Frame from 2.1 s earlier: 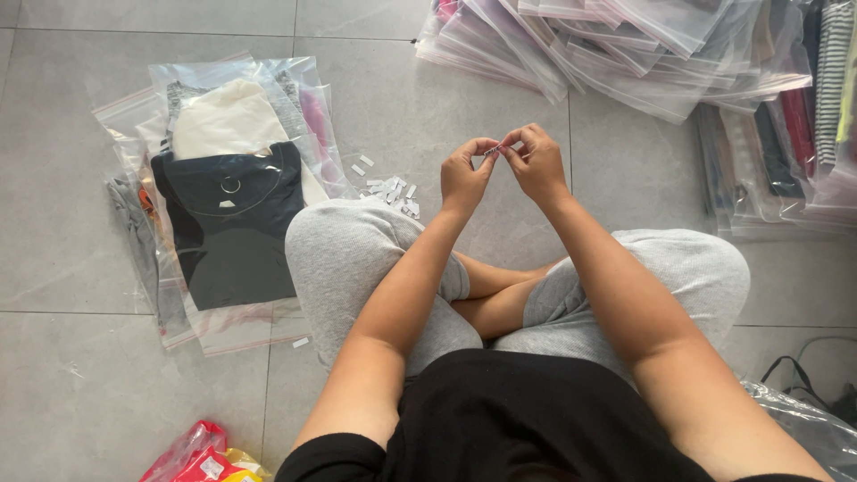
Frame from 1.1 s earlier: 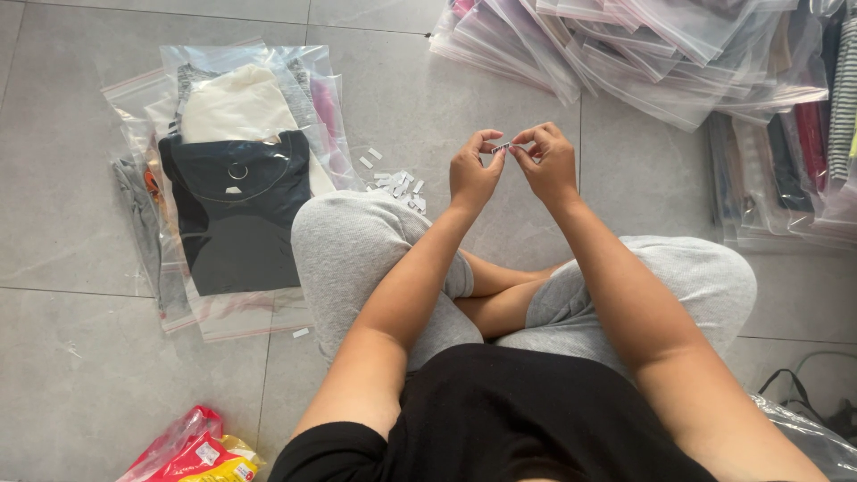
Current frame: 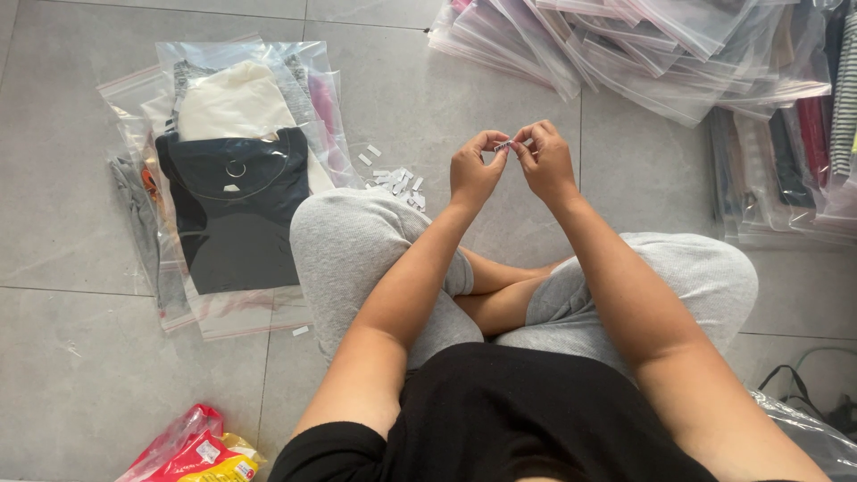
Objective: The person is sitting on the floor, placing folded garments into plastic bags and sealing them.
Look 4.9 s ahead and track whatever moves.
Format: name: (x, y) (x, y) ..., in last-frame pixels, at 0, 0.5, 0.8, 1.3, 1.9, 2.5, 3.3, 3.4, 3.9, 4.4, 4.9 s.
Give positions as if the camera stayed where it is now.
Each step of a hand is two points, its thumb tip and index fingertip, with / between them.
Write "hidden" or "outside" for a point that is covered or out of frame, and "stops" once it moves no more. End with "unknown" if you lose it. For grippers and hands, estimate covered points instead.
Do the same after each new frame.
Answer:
black garment in clear zip bag: (237, 212) (237, 212) (237, 212) (237, 212) (237, 212) (237, 212) (237, 212) (237, 212) (261, 206) (357, 88) (540, 164)
small white label sticker: (509, 143) (509, 147) (511, 148) (506, 145) (511, 147) (510, 151) (527, 145) (526, 147) (534, 153) (591, 105) (606, 106)
left hand: (502, 152)/(505, 144) (501, 153)/(509, 144) (503, 154)/(505, 154) (501, 152)/(507, 145) (503, 162)/(508, 155) (502, 159)/(501, 154) (318, 124)/(313, 124) (252, 162)/(216, 163) (231, 209)/(204, 211) (373, 25)/(353, 16) (483, 173)/(464, 177)
right hand: (513, 141)/(515, 147) (511, 145)/(514, 150) (515, 141)/(517, 143) (511, 146)/(512, 143) (516, 144)/(515, 146) (511, 152)/(511, 154) (537, 143)/(536, 144) (536, 145)/(534, 146) (543, 151)/(541, 151) (603, 108)/(601, 106) (616, 108)/(616, 109)

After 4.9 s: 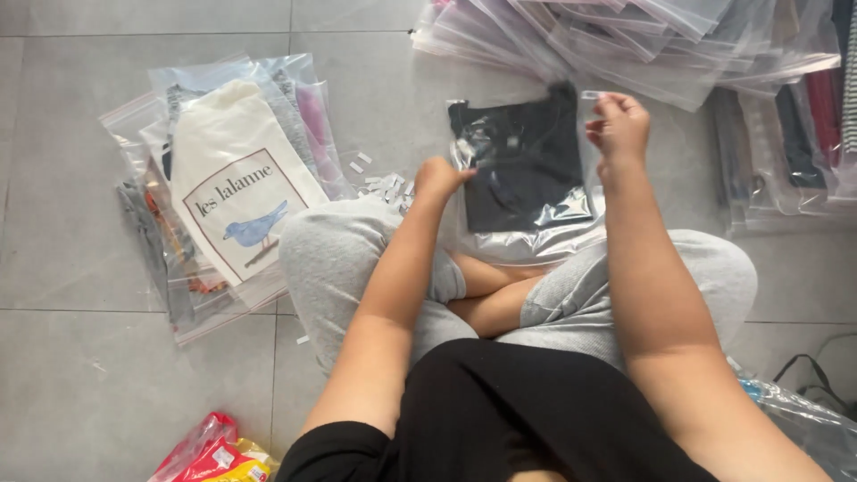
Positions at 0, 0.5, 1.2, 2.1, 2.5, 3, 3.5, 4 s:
small white label sticker: (592, 95) (524, 149) (526, 163) stops
left hand: (469, 172)/(451, 176) (506, 187)/(504, 148) (512, 186)/(518, 156) (504, 198)/(511, 164) (505, 192)/(517, 163) (504, 199)/(513, 167) stops
right hand: (603, 96)/(603, 97) (533, 149)/(532, 149) (527, 165)/(527, 167) (538, 160)/(545, 165) (531, 162)/(543, 167) (533, 166)/(543, 171) stops

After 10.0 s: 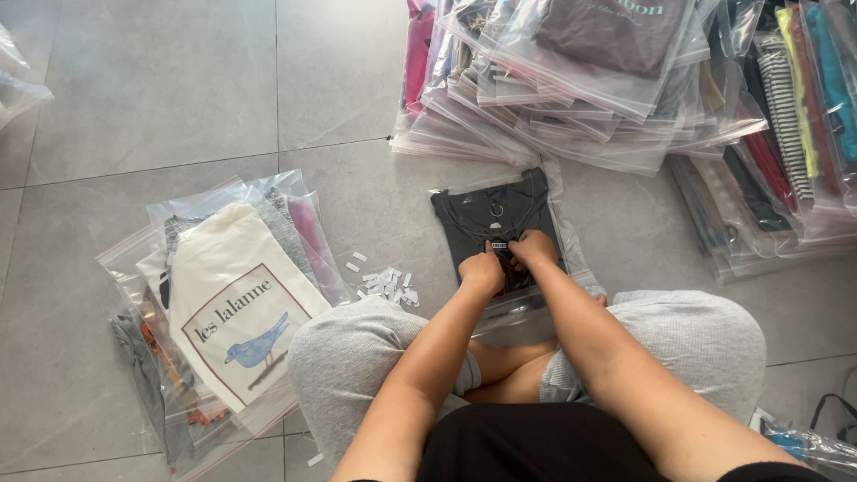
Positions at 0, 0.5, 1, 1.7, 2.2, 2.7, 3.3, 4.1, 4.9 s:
small white label sticker: (499, 245) (498, 245) (499, 245) (498, 246) (498, 246) (497, 247) (497, 247) (496, 244) (494, 226)
left hand: (499, 273)/(484, 245) (501, 274)/(485, 246) (502, 273)/(484, 245) (501, 273)/(483, 245) (501, 270)/(484, 245) (498, 277)/(493, 250) (504, 276)/(488, 249) (499, 274)/(493, 251) (479, 231)/(476, 222)
right hand: (513, 246)/(517, 250) (514, 247)/(518, 250) (514, 247)/(518, 251) (512, 246)/(517, 250) (512, 246)/(517, 250) (507, 244)/(517, 253) (505, 248)/(516, 252) (501, 243)/(516, 252) (501, 235)/(509, 227)

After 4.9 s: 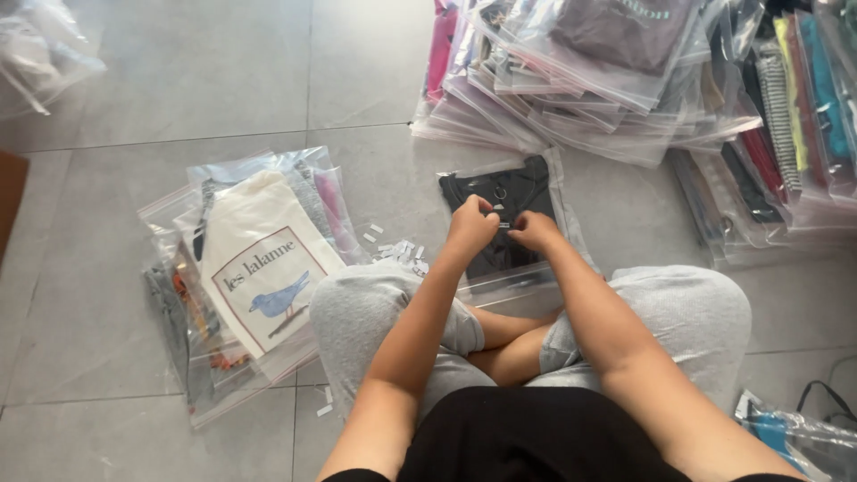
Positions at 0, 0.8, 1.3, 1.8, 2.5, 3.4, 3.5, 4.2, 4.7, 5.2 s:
black garment in clear zip bag: (503, 221) (507, 225) (542, 186) (565, 124) (593, 49) stops
small white label sticker: (503, 225) (506, 223) hidden hidden hidden (595, 21) (595, 21) (595, 21) hidden hidden
left hand: (489, 220)/(486, 213) (453, 218)/(452, 215) (445, 198)/(447, 195) (451, 205)/(456, 206) (466, 230)/(472, 226) (474, 248)/(483, 242) (473, 246)/(482, 242) (474, 234)/(483, 240) (472, 233)/(473, 224) (466, 231)/(467, 216)
right hand: (510, 233)/(518, 227) (539, 230)/(574, 221) (554, 164)/(552, 150) unknown

